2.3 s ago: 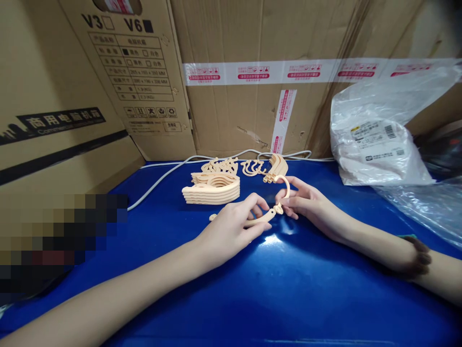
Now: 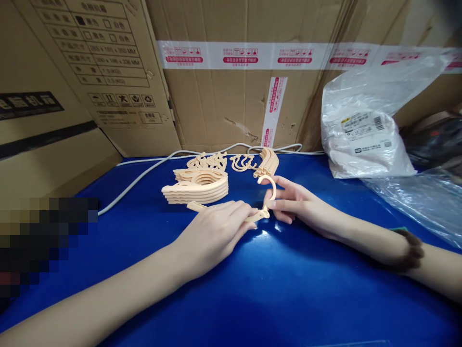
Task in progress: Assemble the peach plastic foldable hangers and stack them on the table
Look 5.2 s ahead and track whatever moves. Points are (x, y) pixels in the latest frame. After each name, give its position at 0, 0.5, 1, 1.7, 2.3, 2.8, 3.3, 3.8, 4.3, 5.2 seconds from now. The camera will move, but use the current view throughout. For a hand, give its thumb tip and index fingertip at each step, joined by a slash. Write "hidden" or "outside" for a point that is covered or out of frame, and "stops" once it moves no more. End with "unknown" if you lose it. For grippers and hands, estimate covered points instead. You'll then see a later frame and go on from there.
peach plastic hanger arm: (249, 219) (251, 219) (251, 219) (253, 219) (253, 219) (253, 219) (253, 219) (244, 229) (234, 243) (235, 245)
left hand: (255, 223)/(256, 221) (255, 224)/(257, 221) (254, 225)/(258, 221) (256, 226)/(260, 222) (256, 225)/(257, 221) (256, 224)/(256, 223) (253, 224)/(251, 227) (263, 223)/(260, 217) (272, 223)/(260, 227) (273, 226)/(262, 229)
right hand: (267, 205)/(259, 185) (270, 205)/(257, 185) (270, 204)/(260, 183) (269, 204)/(258, 184) (269, 203)/(262, 181) (268, 204)/(263, 171) (266, 207)/(262, 177) (279, 165)/(278, 160) (268, 157)/(277, 160) (275, 154)/(280, 155)

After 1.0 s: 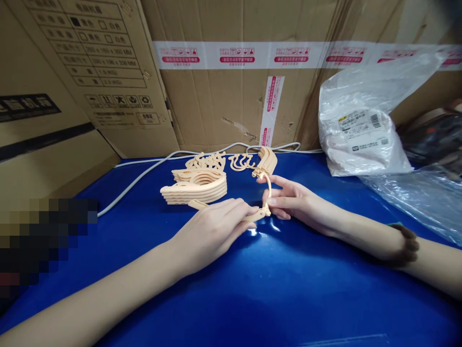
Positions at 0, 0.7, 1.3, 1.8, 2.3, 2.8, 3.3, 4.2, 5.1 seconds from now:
peach plastic hanger hook: (270, 187) (272, 186) (275, 182) (277, 184) (277, 188) (267, 182) (264, 188) (266, 191) (255, 187)
peach plastic hanger arm: (250, 218) (251, 218) (251, 217) (251, 218) (252, 218) (242, 227) (233, 242) (234, 244) (224, 241)
peach plastic hanger arm: hidden hidden hidden hidden hidden hidden (274, 162) (278, 157) (271, 198)
left hand: (252, 224)/(257, 219) (254, 224)/(258, 220) (255, 224)/(255, 220) (254, 223)/(255, 222) (252, 222)/(250, 226) (261, 222)/(259, 216) (269, 221)/(258, 225) (271, 224)/(261, 227) (258, 211)/(256, 217)
right hand: (268, 203)/(258, 182) (267, 203)/(257, 183) (266, 202)/(260, 180) (266, 202)/(261, 170) (264, 206)/(260, 177) (277, 164)/(276, 159) (266, 156)/(275, 159) (273, 153)/(278, 154) (274, 195)/(270, 207)

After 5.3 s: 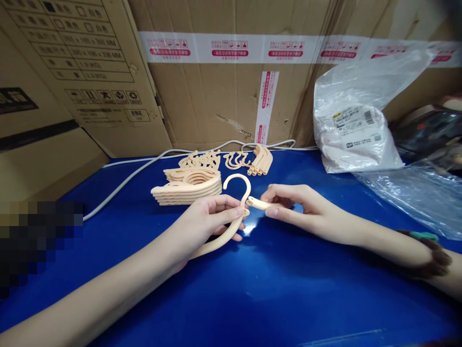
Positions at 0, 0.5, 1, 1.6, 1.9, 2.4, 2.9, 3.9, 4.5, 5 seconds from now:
peach plastic hanger hook: (248, 184) (251, 185) (256, 188) (250, 189) (253, 187) (256, 190) (261, 192) (255, 191) (257, 189) (256, 198)
peach plastic hanger arm: (218, 243) (217, 244) (219, 248) (218, 247) (220, 245) (222, 245) (225, 246) (229, 238) (253, 235) (259, 226)
peach plastic hanger arm: (267, 206) (264, 216) (263, 220) (258, 224) (259, 223) (259, 223) (263, 226) (264, 191) (262, 185) (258, 189)
left hand: (251, 210)/(248, 214) (253, 207)/(252, 212) (255, 215)/(257, 215) (253, 214)/(249, 216) (254, 214)/(252, 216) (255, 216)/(256, 220) (260, 223)/(257, 225) (255, 219)/(253, 224) (261, 244)/(267, 230) (248, 229)/(251, 226)
right hand: (267, 211)/(265, 216) (261, 224)/(258, 221) (261, 227)/(260, 222) (260, 231)/(254, 225) (261, 230)/(259, 229) (264, 229)/(271, 232) (263, 232)/(265, 230) (265, 220)/(261, 211) (266, 207)/(266, 205) (277, 202)/(268, 203)

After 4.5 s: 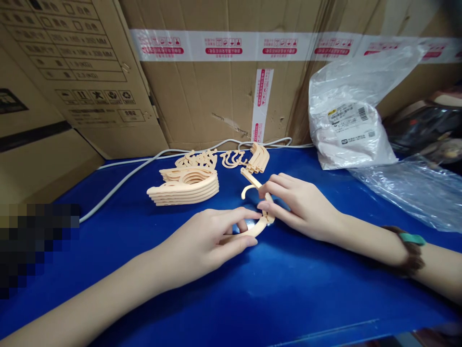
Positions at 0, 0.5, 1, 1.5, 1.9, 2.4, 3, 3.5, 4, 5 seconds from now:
peach plastic hanger hook: (252, 187) (252, 196) (253, 198) (253, 199) (254, 195) (260, 194) stops
peach plastic hanger arm: (249, 232) (255, 223) (257, 220) (257, 220) (248, 221) (250, 218) (250, 214) (251, 215) stops
peach plastic hanger arm: (257, 183) (254, 188) (252, 192) (251, 192) (258, 190) (268, 184) stops
peach plastic hanger clip extension: hidden hidden hidden hidden hidden hidden hidden (158, 166) (230, 169) (238, 209)
left hand: (256, 241)/(263, 228) (244, 227)/(247, 223) (240, 222)/(242, 223) (239, 214)/(244, 206) (179, 146)/(173, 148) (186, 163)/(174, 164) (182, 161)/(169, 162) (183, 160)/(168, 160) (217, 174)/(217, 177) (237, 213)/(227, 229)
right hand: (261, 205)/(262, 203) (273, 200)/(264, 201) (272, 194)/(264, 200) (266, 197)/(258, 199) (255, 224)/(257, 223) (259, 225)/(259, 224) (259, 222)/(253, 218) (259, 221)/(254, 218) (258, 222)/(256, 220) (256, 226)/(256, 221)

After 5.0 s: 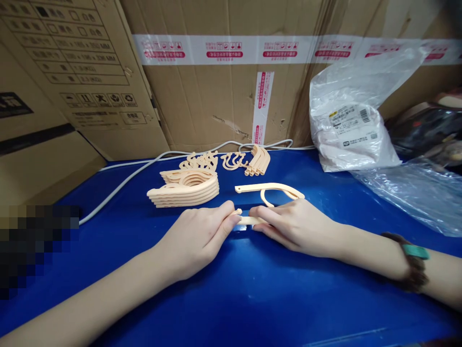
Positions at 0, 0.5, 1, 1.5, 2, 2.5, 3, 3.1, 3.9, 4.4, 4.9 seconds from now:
peach plastic hanger hook: (263, 196) (264, 190) (261, 194) (259, 199) (258, 197) (259, 197) (257, 196) (257, 194) (255, 188) (254, 195) (253, 189)
peach plastic hanger arm: (253, 221) (252, 220) (253, 223) (252, 225) (253, 226) (253, 226) (254, 228) (254, 227) (257, 215) (263, 218) (262, 229)
peach plastic hanger arm: (271, 186) (271, 179) (269, 183) (266, 189) (266, 187) (266, 186) (264, 186) (264, 184) (259, 179) (258, 187) (260, 183)
peach plastic hanger clip extension: (238, 212) (237, 216) (236, 223) (236, 226) (233, 229) (232, 229) (232, 233) (232, 233) (228, 226) (227, 229) (225, 234)
left hand: (237, 216)/(227, 232) (238, 220)/(227, 235) (235, 228)/(222, 233) (236, 228)/(220, 235) (238, 229)/(221, 234) (236, 230)/(219, 236) (235, 233)/(220, 241) (233, 234)/(220, 242) (230, 227)/(219, 236) (229, 231)/(218, 239) (228, 239)/(227, 245)
right hand: (256, 229)/(257, 224) (257, 226)/(258, 220) (256, 229)/(262, 227) (255, 230)/(263, 231) (256, 231)/(265, 231) (256, 231)/(265, 232) (257, 232)/(263, 231) (257, 233)/(262, 230) (265, 210)/(267, 207) (267, 191)/(268, 197) (268, 195)/(260, 194)

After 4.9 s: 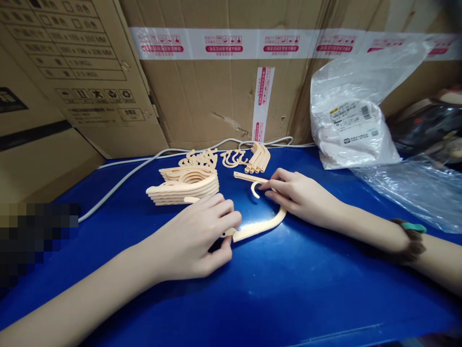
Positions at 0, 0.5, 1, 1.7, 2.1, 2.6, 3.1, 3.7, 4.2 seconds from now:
peach plastic hanger hook: (253, 186) (257, 184) (257, 184) (258, 183) (258, 185) (257, 202) (252, 219) (250, 225) (244, 222)
peach plastic hanger arm: (262, 227) (263, 231) (262, 231) (260, 229) (259, 228) (262, 231) (247, 246) (229, 239) (219, 228)
peach plastic hanger arm: (260, 180) (264, 179) (264, 178) (264, 177) (264, 179) (264, 197) (266, 220) (260, 239) (253, 231)
peach plastic hanger clip extension: (225, 231) (230, 207) (253, 219) (255, 221) (252, 225) (246, 218) (244, 210) stops
left hand: (228, 237)/(227, 242) (229, 236)/(239, 244) (229, 228)/(245, 235) (241, 237)/(241, 234) (239, 233)/(246, 232) (237, 221)/(234, 225) (242, 224)/(235, 224) (237, 226)/(239, 219) (214, 163)/(212, 166)
right hand: (268, 193)/(260, 192) (268, 195)/(261, 188) (270, 193)/(261, 187) (271, 190)/(265, 186) (270, 193)/(264, 187) (270, 212)/(261, 208) (260, 236)/(270, 233) (262, 221)/(262, 222) (264, 198)/(261, 198)

